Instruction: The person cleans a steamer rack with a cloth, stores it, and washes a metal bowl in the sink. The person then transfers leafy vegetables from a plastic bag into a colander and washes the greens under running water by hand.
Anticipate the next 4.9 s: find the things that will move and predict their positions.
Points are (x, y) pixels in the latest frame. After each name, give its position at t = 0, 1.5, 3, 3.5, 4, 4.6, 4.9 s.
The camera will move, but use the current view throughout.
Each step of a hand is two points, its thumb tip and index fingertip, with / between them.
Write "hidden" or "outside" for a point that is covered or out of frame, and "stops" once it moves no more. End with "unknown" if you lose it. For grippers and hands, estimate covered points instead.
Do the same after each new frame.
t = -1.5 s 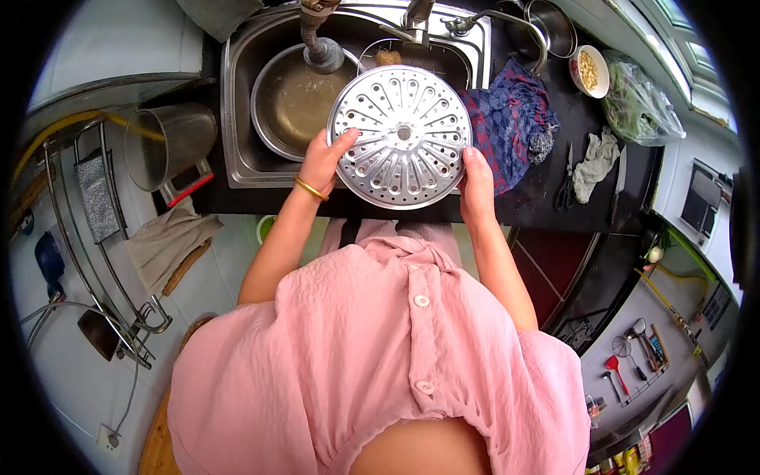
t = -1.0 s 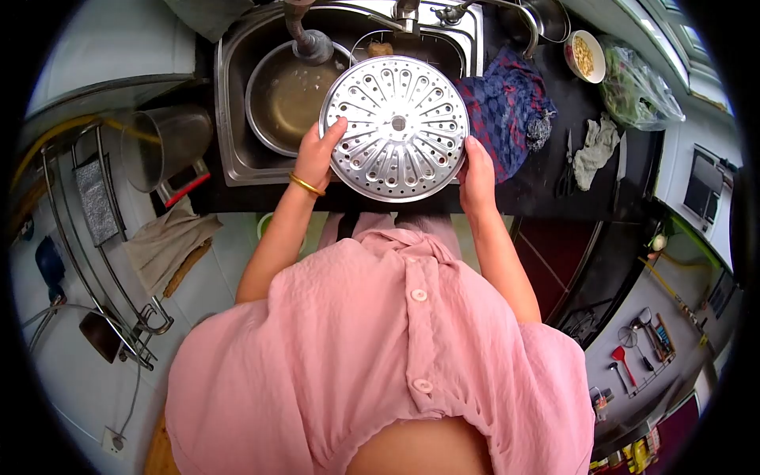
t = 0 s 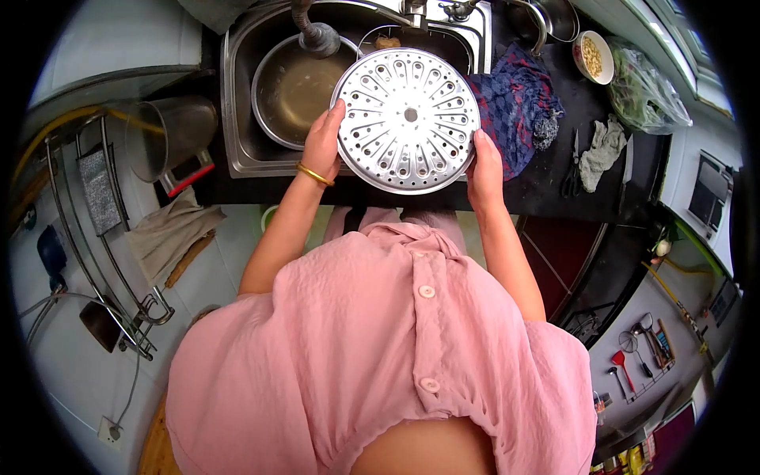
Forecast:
round perforated steel steamer rack: (408, 119) (425, 122) (446, 118) (455, 120) (459, 124) (457, 128) (454, 122)
left hand: (338, 102)/(359, 101) (385, 132)/(385, 110) (399, 97)/(391, 90) (409, 100)/(404, 83) (413, 101)/(403, 87) (414, 109)/(409, 93) (410, 99)/(403, 92)
right hand: (480, 131)/(461, 128) (498, 130)/(480, 121) (497, 129)/(491, 119) (503, 135)/(499, 124) unknown

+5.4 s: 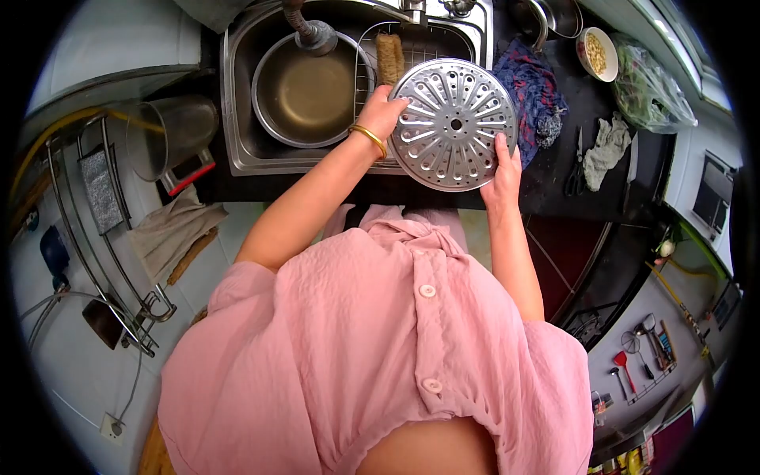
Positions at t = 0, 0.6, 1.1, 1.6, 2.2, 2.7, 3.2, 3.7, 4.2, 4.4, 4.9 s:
round perforated steel steamer rack: (455, 125) (451, 127) (451, 127) (453, 129) (452, 131) (452, 127) (448, 127) (442, 127) (331, 123) (291, 115) (329, 87)
left hand: (411, 98)/(406, 91) (410, 97)/(396, 83) (413, 91)/(402, 82) (416, 91)/(407, 83) (412, 95)/(408, 86) (419, 93)/(410, 81) (405, 80)/(407, 85) (388, 82)/(397, 84) (288, 132)/(299, 127) (239, 134)/(259, 125) (256, 92)/(288, 84)
right hand: (502, 135)/(497, 127) (498, 134)/(494, 126) (500, 136)/(497, 130) (503, 138)/(500, 132) (500, 139)/(497, 131) (502, 137)/(498, 129) (519, 139)/(496, 124) (517, 136)/(490, 120) (401, 97)/(392, 103) (394, 68)/(403, 54) (370, 37)/(374, 22)

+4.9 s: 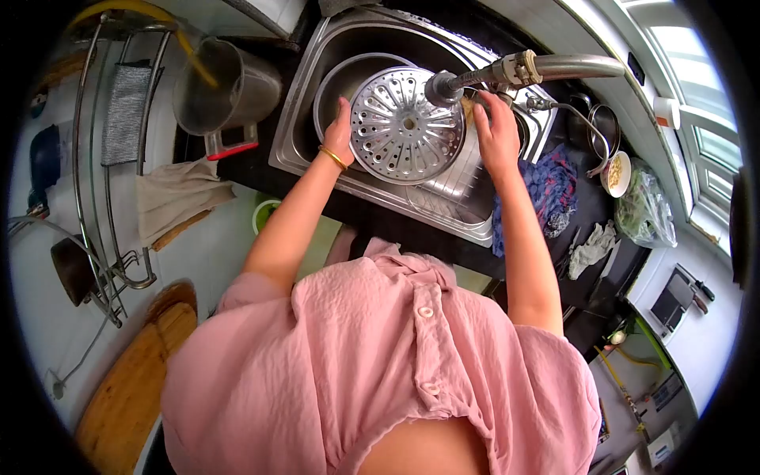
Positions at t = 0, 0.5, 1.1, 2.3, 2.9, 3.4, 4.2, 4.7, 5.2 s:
round perforated steel steamer rack: (407, 125) (414, 116) (428, 102) (365, 99) (392, 104) (397, 108) (386, 112) (361, 113) (349, 121)
left hand: (340, 96)/(368, 103) (383, 82)/(364, 69) (400, 81)/(382, 65) (377, 143)/(375, 128) (422, 132)/(416, 102) (455, 98)/(445, 68) (347, 133)/(353, 122) (331, 153)/(333, 129) (302, 152)/(310, 137)
right hand: (480, 109)/(486, 96) (461, 111)/(447, 111) (476, 106)/(460, 98) (409, 73)/(408, 71) (438, 92)/(438, 87) (447, 112)/(446, 107) (459, 110)/(453, 104) (474, 97)/(465, 92) (463, 245)/(460, 234)

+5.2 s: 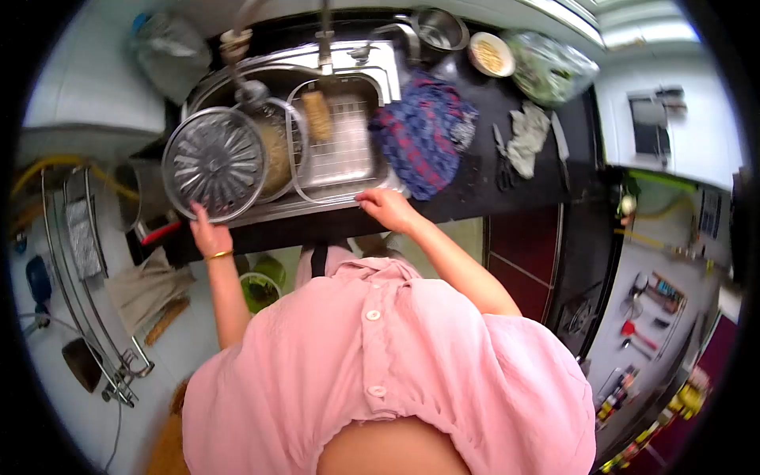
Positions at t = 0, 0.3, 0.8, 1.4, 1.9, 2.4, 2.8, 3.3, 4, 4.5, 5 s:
round perforated steel steamer rack: (215, 164) (230, 179) (201, 198) (158, 110) (571, 162) (610, 294) (628, 289) (676, 243) (708, 221) (717, 215) (713, 206)
green cutting board: (663, 180) (663, 180) (663, 180) (663, 180) (663, 180) (663, 180) (663, 180) (663, 180) (661, 170) (670, 176) (671, 209)
left hand: (192, 204)/(197, 192) (205, 215)/(207, 206) (168, 229)/(168, 221) (106, 191)/(95, 182) (572, 184)/(548, 149) (622, 286)/(618, 274) (631, 278)/(631, 274) (683, 233)/(680, 230) (719, 217)/(718, 207) (728, 216)/(728, 206) (724, 214)/(726, 208)
right hand: (364, 205)/(359, 198) (438, 226)/(432, 218) (476, 246)/(470, 239) (478, 237)/(472, 230) (524, 283)/(522, 274) (579, 331)/(578, 317) (595, 302)/(592, 291) (639, 259)/(635, 249) (696, 183)/(697, 181) (709, 192)/(707, 188) (706, 216)/(705, 212)

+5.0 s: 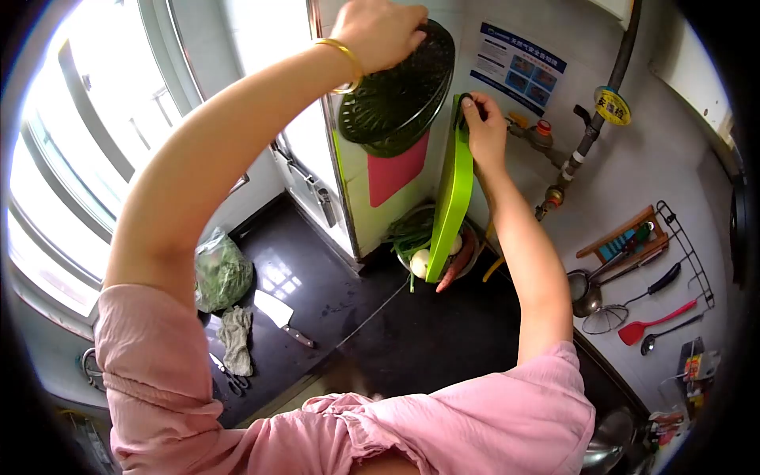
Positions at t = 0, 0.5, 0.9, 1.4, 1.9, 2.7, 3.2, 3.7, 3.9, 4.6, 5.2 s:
blue and red patterned cloth: (188, 381) (188, 381) (188, 381) (188, 381) (188, 381) (188, 381) (185, 382) (179, 375) (178, 372) (192, 396) (201, 391)
green cutting board: (451, 190) (428, 194) (406, 176) (401, 175) (426, 142) (378, 202) stops
steel wool scrubber: (190, 373) (190, 373) (190, 373) (190, 373) (190, 373) (190, 373) (201, 364) (172, 377) stops
left hand: (421, 33)/(414, 22) (418, 27)/(413, 26) (413, 27)/(410, 27) (412, 31)/(410, 31) (360, 249)/(362, 238) (216, 429)/(207, 426) (202, 415)/(193, 409) (196, 409)/(191, 406) (185, 402)/(185, 401) (178, 414)/(180, 414) (185, 416)/(186, 415)
right hand: (466, 100)/(465, 97) (443, 96)/(444, 95) (427, 87)/(427, 86) (417, 83)/(420, 82) (433, 78)/(432, 74) (249, 359)/(248, 352) (190, 380)/(185, 368) (184, 405)/(182, 397) (192, 382)/(188, 375) (194, 412)/(189, 400) (186, 378)/(192, 364)

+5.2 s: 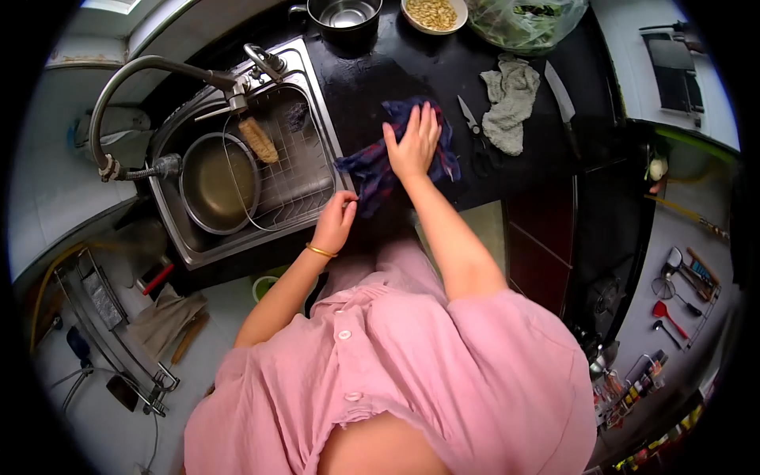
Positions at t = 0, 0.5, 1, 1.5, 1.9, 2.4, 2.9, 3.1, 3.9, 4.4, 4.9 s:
blue and red patterned cloth: (401, 154) (366, 149) (424, 160) (314, 174) (232, 206) (264, 188) (262, 173) (276, 182) (202, 193) (205, 198) (218, 198)
left hand: (354, 203)/(352, 198) (317, 211)/(320, 209) (300, 217)/(303, 216) (251, 232)/(256, 226) (209, 210)/(220, 197) (226, 185)/(243, 178) (252, 171)/(264, 162) (258, 162)/(271, 160) (184, 198)/(200, 195) (193, 197)/(216, 191) (191, 196)/(210, 195)
right hand: (385, 127)/(416, 107) (353, 149)/(347, 129) (426, 156)/(455, 145) (299, 182)/(311, 166) (228, 200)/(232, 182) (260, 171)/(263, 157) (225, 193)/(234, 189) (248, 163)/(258, 165) (206, 189)/(206, 176) (201, 211)/(202, 201) (216, 177)/(224, 175)

